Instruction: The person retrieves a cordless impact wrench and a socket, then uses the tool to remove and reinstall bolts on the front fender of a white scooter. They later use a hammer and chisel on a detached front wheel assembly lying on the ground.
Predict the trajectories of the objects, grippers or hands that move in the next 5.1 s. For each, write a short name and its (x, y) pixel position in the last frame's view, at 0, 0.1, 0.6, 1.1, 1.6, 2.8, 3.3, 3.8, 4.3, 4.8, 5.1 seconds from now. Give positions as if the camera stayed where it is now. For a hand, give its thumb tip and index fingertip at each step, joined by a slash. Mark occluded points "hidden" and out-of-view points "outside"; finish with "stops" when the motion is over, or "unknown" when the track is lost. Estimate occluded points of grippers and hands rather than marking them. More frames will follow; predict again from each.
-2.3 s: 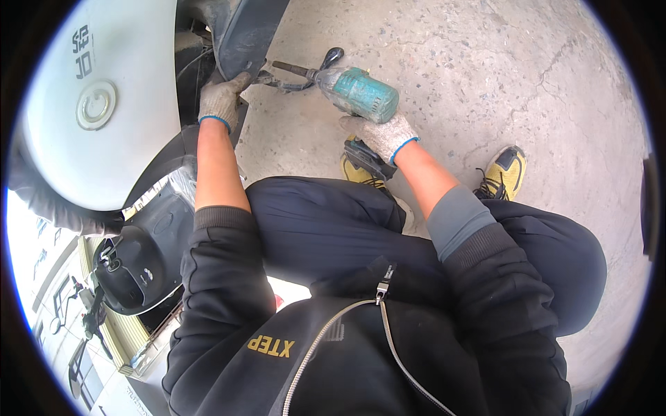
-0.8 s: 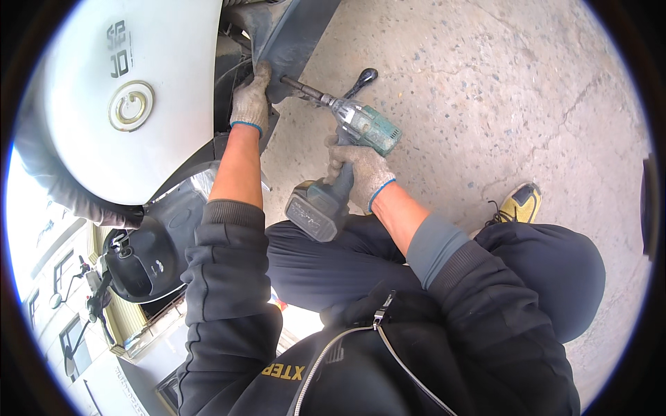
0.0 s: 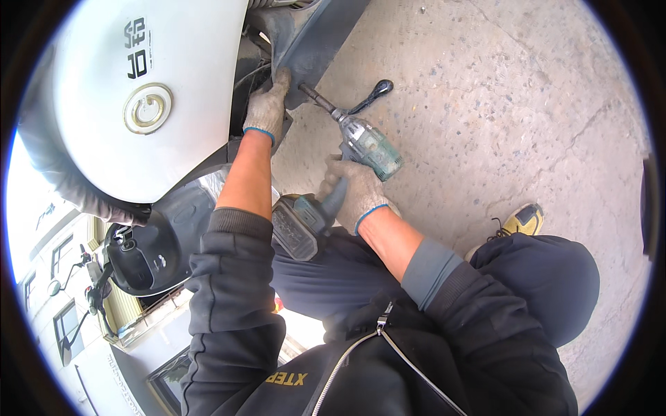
teal cordless impact wrench: (352, 168) (352, 168) (353, 170) (357, 168) (384, 157) (466, 140) (469, 130) (482, 133) (481, 116) (430, 80) (411, 74)
long thin socket bit: (318, 99) (318, 99) (317, 100) (321, 101) (322, 109) (440, 61) (445, 53) (460, 55) (446, 39) (391, 9) (372, 9)
dark gray plastic swingarm cover: (317, 36) (317, 36) (317, 36) (317, 36) (317, 36) (326, 21) (324, 21) (340, 14) (299, 22) (326, 13) (323, 9)
left hand: (284, 72)/(275, 86) (286, 74)/(271, 87) (289, 75)/(277, 89) (303, 89)/(292, 84) (297, 103)/(283, 85) (292, 90)/(265, 85) (276, 100)/(287, 111) (281, 90)/(308, 70) (242, 115)/(272, 74) (233, 130)/(263, 88) (247, 116)/(267, 93)
right hand: (331, 164)/(332, 161) (331, 164)/(332, 160) (330, 161)/(335, 159) (337, 163)/(340, 158) (363, 164)/(362, 159) (448, 118)/(444, 119) (450, 109)/(446, 109) (465, 113)/(461, 113) (459, 99)/(455, 96) (415, 69)/(413, 68) (402, 66)/(400, 63)

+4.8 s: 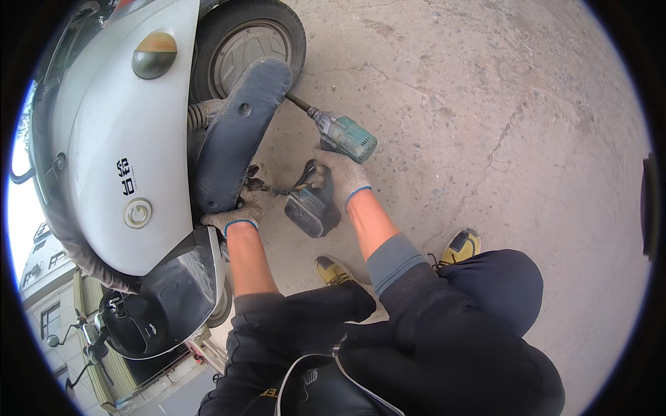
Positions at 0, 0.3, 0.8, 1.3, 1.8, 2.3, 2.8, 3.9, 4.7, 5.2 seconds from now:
teal cordless impact wrench: (335, 156) (323, 153) (312, 149) (299, 147) (306, 155) (317, 149) (377, 157) (323, 213) hidden hidden
long thin socket bit: (299, 102) (297, 100) (285, 94) (278, 96) (278, 98) (283, 98) (363, 107) (373, 110) (373, 110) hidden
left hand: (198, 219)/(216, 182) (208, 206)/(220, 186) (214, 200)/(224, 185) (216, 195)/(224, 187) (218, 190)/(227, 181) (216, 198)/(223, 183) (215, 197)/(223, 180) (212, 363)/(231, 361) outside outside
right hand: (317, 153)/(318, 151) (308, 153)/(307, 150) (300, 146)/(300, 148) (298, 151)/(301, 149) (295, 155)/(292, 152) (304, 151)/(304, 144) (362, 145)/(362, 148) (419, 286)/(435, 260) (194, 365)/(200, 358) (177, 342)/(182, 338)

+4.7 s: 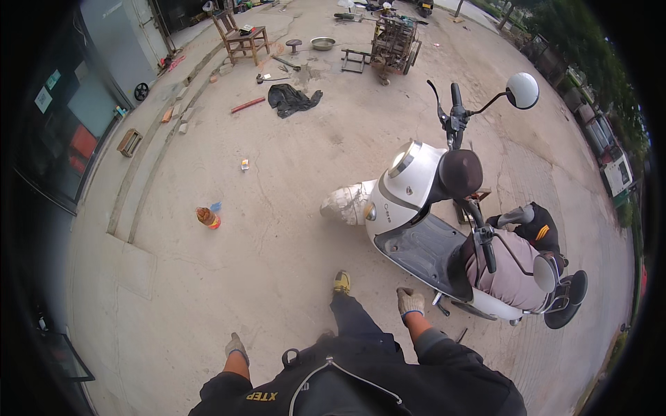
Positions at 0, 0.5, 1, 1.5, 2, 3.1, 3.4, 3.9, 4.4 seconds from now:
left hand: (233, 333)/(237, 345) (208, 286)/(216, 301) (198, 133)/(200, 146) (284, 100)/(278, 111) (351, 47)/(345, 53) (415, 31)/(409, 25) stops
right hand: (400, 291)/(400, 291) (326, 174)/(326, 178) (367, 193)/(372, 197) (414, 123)/(415, 122) (422, 134)/(421, 140) (465, 84)/(464, 85) (449, 71)/(449, 73) (415, 39)/(414, 39) (398, 36)/(396, 37)

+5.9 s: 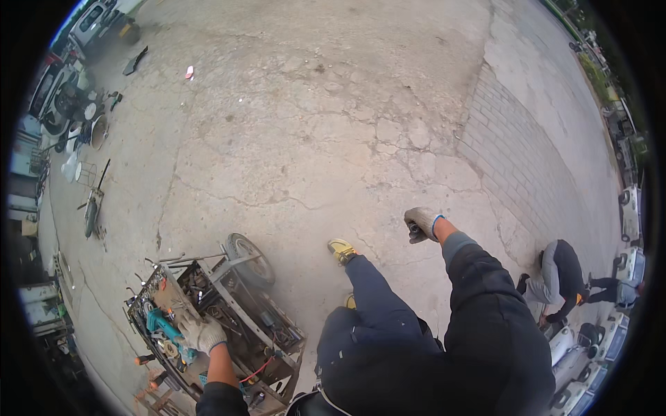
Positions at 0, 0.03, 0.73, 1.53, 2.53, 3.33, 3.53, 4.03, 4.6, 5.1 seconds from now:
short black impact socket: (413, 228) (437, 236) hidden hidden hidden hidden outside (551, 398) (543, 384) (529, 362)
left hand: (205, 320)/(184, 314) (204, 319)/(181, 312) (442, 321)/(439, 301) outside outside outside (501, 415)/(495, 414) (552, 394)/(549, 394) (546, 378)/(545, 376) (532, 355)/(529, 354)
right hand: (393, 227)/(397, 229) (422, 230)/(426, 233) outside outside outside outside outside (550, 401)/(552, 396) (548, 366)/(546, 365) (524, 352)/(522, 353)

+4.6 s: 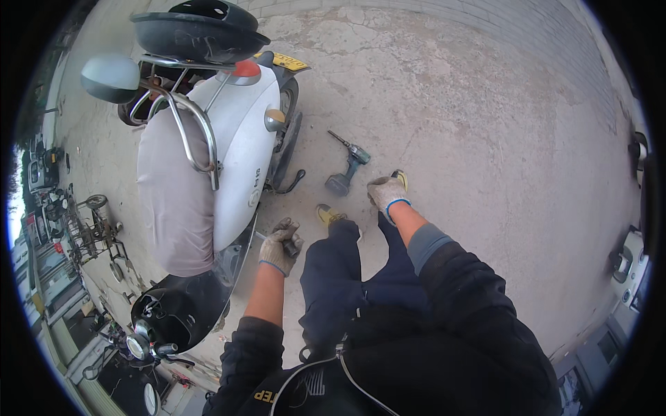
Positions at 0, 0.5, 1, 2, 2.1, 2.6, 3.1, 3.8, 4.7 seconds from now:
teal cordless impact wrench: (352, 166) (355, 168) (358, 161) (343, 167) (342, 166) (341, 166) (345, 149) (326, 146) (309, 152)
long thin socket bit: (337, 137) (337, 138) (326, 142) hidden hidden (314, 126) stops
short black impact socket: (290, 248) (317, 186) (316, 174) (313, 150) (313, 150) (317, 138) (322, 127) (304, 126) (294, 125)
dark gray plastic swingarm cover: (286, 151) (286, 151) (286, 151) (286, 151) (286, 151) (286, 151) (290, 134) (284, 143) (280, 153)
left hand: (291, 226)/(289, 218) (318, 170)/(319, 169) (324, 137)/(328, 147) (310, 142)/(311, 142) (310, 141)/(311, 141) (311, 145)/(314, 147) (294, 141)/(280, 132) (293, 145)/(277, 143) (287, 157)/(277, 155)
right hand: (370, 187)/(368, 186) (350, 169)/(357, 172) (351, 170)/(354, 166) (333, 173)/(333, 168) (332, 173)/(332, 168) (338, 171)/(334, 164) (334, 149)/(333, 148) (318, 148)/(318, 147) (302, 146)/(299, 148)

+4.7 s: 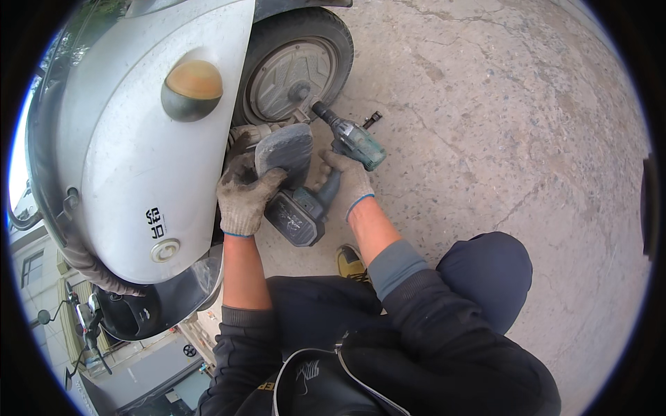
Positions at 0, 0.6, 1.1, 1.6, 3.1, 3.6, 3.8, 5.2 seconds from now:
short black impact socket: (323, 110) (321, 109) (321, 109) (336, 123) (333, 120) (334, 119) (334, 120) (322, 109)
dark gray plastic swingarm cover: (284, 156) (288, 156) (288, 156) (300, 147) (305, 143) (304, 141) (304, 141) (291, 169)
left hand: (278, 173)/(263, 162) (281, 173)/(264, 162) (282, 173)/(266, 160) (285, 191)/(263, 170) (292, 200)/(288, 188) (292, 200)/(291, 191) (292, 197)/(291, 189) (283, 192)/(267, 170)

